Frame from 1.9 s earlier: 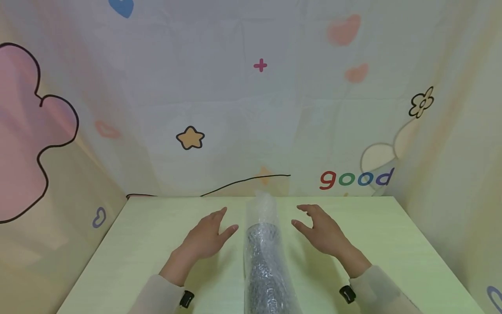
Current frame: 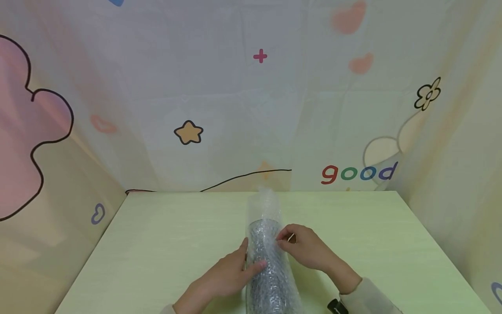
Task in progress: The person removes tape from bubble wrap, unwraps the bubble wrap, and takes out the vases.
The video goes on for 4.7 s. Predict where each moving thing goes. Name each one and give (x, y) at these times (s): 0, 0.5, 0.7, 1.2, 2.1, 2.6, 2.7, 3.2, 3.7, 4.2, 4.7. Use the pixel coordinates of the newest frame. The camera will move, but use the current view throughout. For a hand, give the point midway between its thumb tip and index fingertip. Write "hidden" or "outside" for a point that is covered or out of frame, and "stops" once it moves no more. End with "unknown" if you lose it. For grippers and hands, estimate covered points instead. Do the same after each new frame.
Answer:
left hand: (257, 242) (260, 241) (260, 241) (261, 242) (262, 241) (261, 241) (261, 241) (264, 236) (270, 235) stops

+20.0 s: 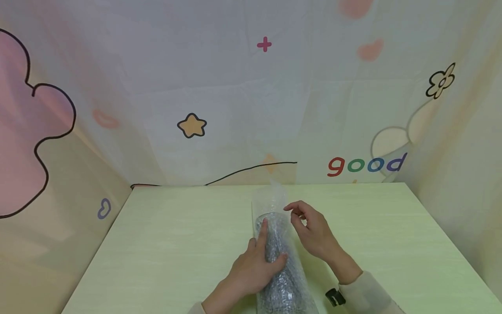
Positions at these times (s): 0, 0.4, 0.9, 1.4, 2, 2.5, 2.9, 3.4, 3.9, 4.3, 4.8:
right hand: (288, 209) (289, 214) (276, 227) (276, 228) (279, 228) (282, 226) (283, 225) (287, 224) (292, 224) (295, 223) (302, 224)

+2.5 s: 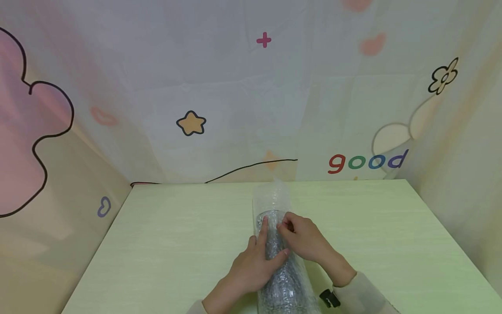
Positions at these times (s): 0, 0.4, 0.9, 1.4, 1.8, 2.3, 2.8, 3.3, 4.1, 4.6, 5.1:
left hand: (278, 227) (278, 228) (275, 229) (273, 229) (273, 229) (272, 229) (276, 230) (282, 246) (288, 248) unknown
right hand: (283, 224) (284, 223) (287, 222) (292, 222) (296, 221) (303, 222) (303, 223) (304, 223) (307, 223) (311, 223) (312, 223)

